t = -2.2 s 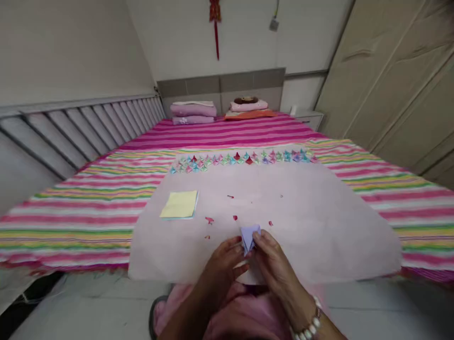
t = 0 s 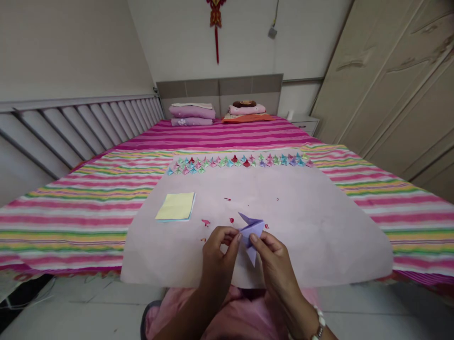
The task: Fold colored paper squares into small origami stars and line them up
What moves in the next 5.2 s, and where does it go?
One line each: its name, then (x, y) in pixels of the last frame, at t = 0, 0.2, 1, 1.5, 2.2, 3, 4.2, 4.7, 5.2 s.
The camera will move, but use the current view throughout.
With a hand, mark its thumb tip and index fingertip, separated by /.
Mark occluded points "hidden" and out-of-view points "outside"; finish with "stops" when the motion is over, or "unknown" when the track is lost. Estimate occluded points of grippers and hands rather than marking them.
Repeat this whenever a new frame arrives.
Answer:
purple origami paper star: (251, 234) (251, 234) (239, 237) (242, 238) (235, 250) (243, 249) (236, 245) (233, 245) (239, 249)
left hand: (240, 235)/(239, 236) (243, 240)/(232, 222) (233, 237)/(233, 237) (239, 248)/(237, 244) (231, 257)/(232, 256) (237, 247)/(235, 250) (239, 251)/(241, 238) (235, 253)/(237, 231) (236, 251)/(237, 232)
right hand: (252, 236)/(247, 234) (251, 236)/(246, 235) (245, 247)/(241, 239) (244, 241)/(245, 246) (241, 258)/(241, 243) (242, 244)/(243, 253) (248, 250)/(237, 246) (244, 253)/(233, 245) (251, 249)/(240, 243)

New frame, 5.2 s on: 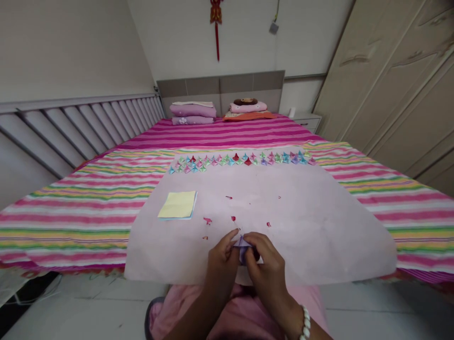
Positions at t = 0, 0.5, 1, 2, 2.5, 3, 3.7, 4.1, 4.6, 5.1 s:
purple origami paper star: (241, 246) (244, 249) (247, 249) (247, 257) (250, 252) (245, 245) stops
left hand: (239, 249)/(239, 230) (243, 250)/(244, 240) (234, 239)/(240, 236) (236, 245)/(233, 242) (247, 281)/(240, 235) (239, 253)/(235, 252) (245, 253)/(239, 258) (240, 239)/(237, 246) (238, 242)/(234, 229) (240, 245)/(242, 242)
right hand: (254, 247)/(242, 240) (255, 248)/(248, 246) (255, 246)/(252, 241) (250, 251)/(250, 248) (256, 252)/(253, 241) (248, 241)/(245, 243) (245, 239)/(246, 247) (239, 252)/(240, 253) (238, 251)/(242, 265) (238, 250)/(242, 267)

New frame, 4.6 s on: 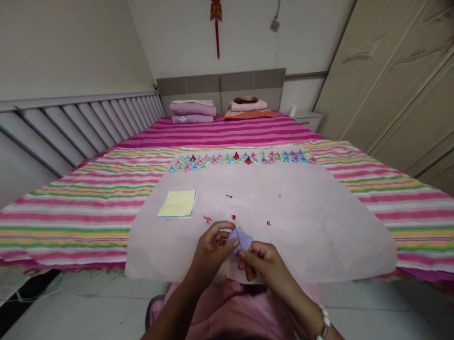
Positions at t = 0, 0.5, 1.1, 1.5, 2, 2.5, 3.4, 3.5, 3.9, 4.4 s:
left hand: (238, 241)/(234, 228) (240, 244)/(241, 241) (239, 246)/(247, 245) (240, 242)/(232, 224) (243, 244)/(239, 256) (242, 245)/(244, 243) (242, 245)/(242, 245) (240, 241)/(239, 243) (247, 245)/(245, 239) (245, 246)/(237, 244)
right hand: (238, 250)/(242, 264) (238, 249)/(241, 266) (240, 251)/(240, 263) (242, 242)/(242, 258) (247, 240)/(252, 249) (247, 240)/(252, 230) (245, 245)/(244, 250) (246, 243)/(245, 247) (248, 240)/(246, 242) (249, 236)/(252, 248)

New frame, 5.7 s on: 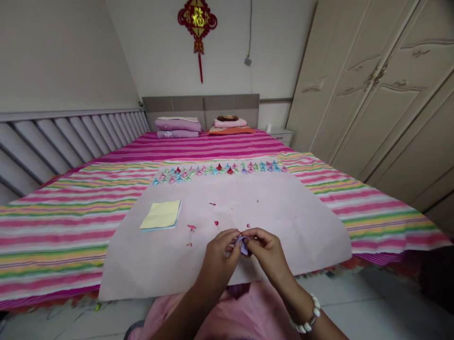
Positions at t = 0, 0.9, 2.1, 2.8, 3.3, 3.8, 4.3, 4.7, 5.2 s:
purple origami paper star: (243, 245) (236, 235) (235, 234) (233, 235) (234, 235) (233, 233) (231, 232) (232, 231) (234, 241)
left hand: (241, 242)/(245, 234) (234, 239)/(237, 240) (234, 232)/(231, 228) (236, 237)/(229, 236) (233, 235)/(234, 232) (234, 234)/(232, 235) (232, 232)/(231, 241) (233, 234)/(234, 237) (229, 243)/(231, 243)
right hand: (244, 239)/(242, 237) (239, 236)/(238, 239) (231, 240)/(239, 233) (234, 237)/(237, 231) (237, 236)/(238, 234) (238, 235)/(234, 232) (233, 232)/(236, 220) (236, 230)/(240, 215) (234, 241)/(231, 236)

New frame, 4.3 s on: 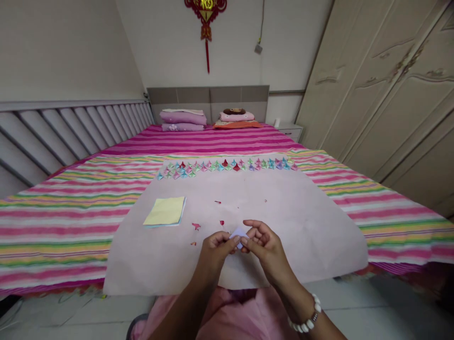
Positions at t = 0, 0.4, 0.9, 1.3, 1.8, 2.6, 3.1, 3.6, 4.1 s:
purple origami paper star: (239, 235) (239, 234) (243, 246) (239, 243) (237, 245) (236, 246) (238, 249) (235, 242) (240, 237)
left hand: (239, 236)/(238, 244) (241, 238)/(241, 240) (237, 248)/(239, 247) (233, 235)/(238, 239) (237, 244)/(236, 243) (241, 250)/(234, 238) (237, 244)/(235, 252) (229, 234)/(233, 245) (236, 239)/(240, 237)
right hand: (242, 237)/(245, 222) (245, 234)/(248, 217) (243, 247)/(239, 240) (240, 243)/(244, 244) (240, 246)/(240, 243) (241, 249)/(240, 243) (239, 245)/(240, 248) (241, 238)/(241, 240) (243, 231)/(244, 236)

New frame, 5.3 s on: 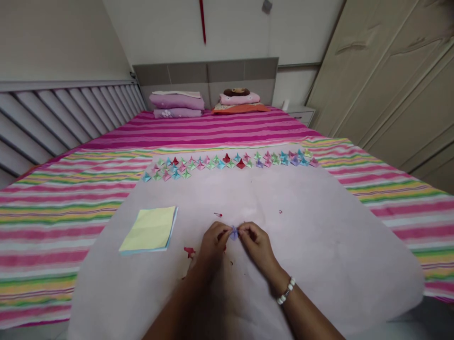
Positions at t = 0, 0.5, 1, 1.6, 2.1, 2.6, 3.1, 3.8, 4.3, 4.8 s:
purple origami paper star: (234, 232) (233, 232) (234, 234) (233, 232) (232, 233) (232, 233) (234, 234) (198, 182) (194, 176) (194, 174)
left hand: (231, 231)/(235, 235) (229, 230)/(233, 233) (230, 232)/(234, 233) (230, 230)/(229, 231) (226, 230)/(228, 228) (226, 234)/(233, 233) (227, 238)/(234, 237) (193, 186)/(197, 188) (191, 179)/(195, 182) (195, 177)/(196, 176)

